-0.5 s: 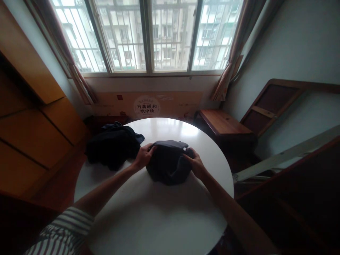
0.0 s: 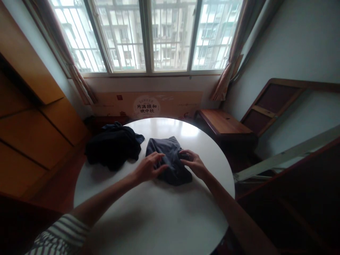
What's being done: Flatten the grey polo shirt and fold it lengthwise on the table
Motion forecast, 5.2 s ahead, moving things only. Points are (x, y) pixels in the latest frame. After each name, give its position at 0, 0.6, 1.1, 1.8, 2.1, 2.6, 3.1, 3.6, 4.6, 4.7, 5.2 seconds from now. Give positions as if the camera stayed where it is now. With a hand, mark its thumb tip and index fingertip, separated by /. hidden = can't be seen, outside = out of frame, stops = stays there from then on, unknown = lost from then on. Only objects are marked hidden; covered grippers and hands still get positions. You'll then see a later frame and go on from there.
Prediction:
grey polo shirt: (169, 160) (164, 156) (167, 170) (158, 173) (158, 177) (159, 181) (161, 154) (160, 158) (170, 171) (169, 172) (169, 180)
left hand: (164, 166)/(165, 155) (137, 136)/(139, 145) (164, 136)/(164, 133) (122, 156)/(113, 164) (154, 140)/(153, 145) (162, 159)/(158, 157) (151, 129)/(148, 125) (142, 187)/(140, 187) (156, 195)/(151, 184) (157, 181)/(149, 186) (171, 146)/(168, 139)
right hand: (181, 161)/(182, 155) (197, 156)/(196, 156) (188, 161)/(191, 167) (209, 159)/(208, 162) (183, 163)/(188, 152) (197, 167)/(193, 165) (183, 127)/(184, 121) (171, 199)/(167, 202) (207, 177)/(203, 180) (194, 182)/(191, 183) outside

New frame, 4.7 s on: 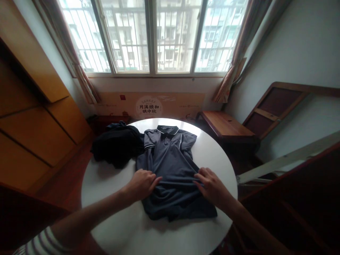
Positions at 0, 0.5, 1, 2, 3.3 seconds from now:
grey polo shirt: (174, 171) (173, 179) (175, 177) (179, 174) (180, 167)
left hand: (161, 179)/(153, 184) (174, 146)/(171, 140) (176, 143)/(174, 137) (177, 139)/(173, 134) (155, 204)/(157, 195)
right hand: (197, 182)/(194, 182) outside/(160, 253) (181, 149)/(185, 145) (178, 138)/(180, 133) (225, 217)/(206, 203)

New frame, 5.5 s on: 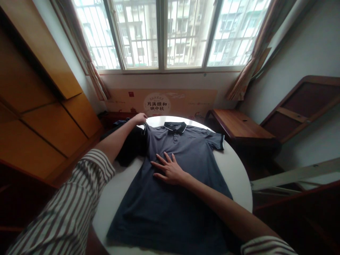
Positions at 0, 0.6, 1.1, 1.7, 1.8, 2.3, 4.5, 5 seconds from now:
left hand: (150, 120)/(148, 118) (171, 138)/(168, 133) unknown
right hand: (154, 176)/(151, 163) (142, 240)/(133, 202) (209, 141)/(216, 138) (197, 137)/(199, 133) (187, 137)/(189, 132) (186, 134)/(186, 129) (212, 131)/(214, 133) (199, 130)/(201, 130)

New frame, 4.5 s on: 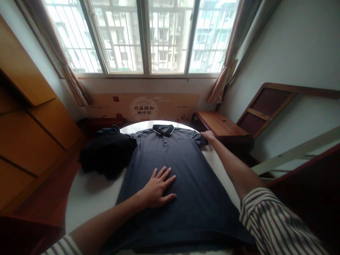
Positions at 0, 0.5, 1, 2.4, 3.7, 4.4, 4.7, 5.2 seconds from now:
grey polo shirt: (173, 181) (172, 177) (168, 170) (172, 178) (170, 172) (172, 178) (173, 181) (174, 182)
right hand: (199, 133)/(201, 134) (187, 133)/(189, 133) unknown

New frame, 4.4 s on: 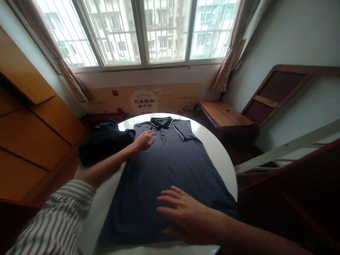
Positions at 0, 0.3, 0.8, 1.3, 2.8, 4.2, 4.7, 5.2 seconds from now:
grey polo shirt: (167, 170) (169, 173) (170, 174) (169, 174) (168, 170) (192, 173) (187, 171) (186, 171)
left hand: (155, 139)/(156, 135) (126, 241)/(136, 220) (101, 235)/(116, 229) (94, 242)/(102, 240) unknown
right hand: (166, 234)/(158, 216) (228, 203)/(235, 192) (242, 217)/(242, 215) (239, 227)/(237, 218) (93, 240)/(97, 235) (233, 211)/(232, 202) (224, 212)/(224, 217) (221, 209)/(222, 208)

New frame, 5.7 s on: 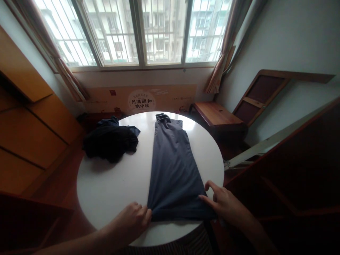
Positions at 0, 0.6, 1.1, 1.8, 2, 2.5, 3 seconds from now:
left hand: (145, 217)/(145, 223) (175, 157)/(177, 156) (184, 204)/(196, 183) (198, 202)/(203, 183) (205, 216)/(209, 186) (170, 236)/(178, 216) (150, 215)/(160, 214)
right hand: (200, 194)/(204, 192) (169, 126)/(169, 123) (161, 122)/(160, 120) (165, 122)/(165, 121) (170, 126)/(172, 123) (180, 143)/(178, 141) (218, 217)/(198, 204)

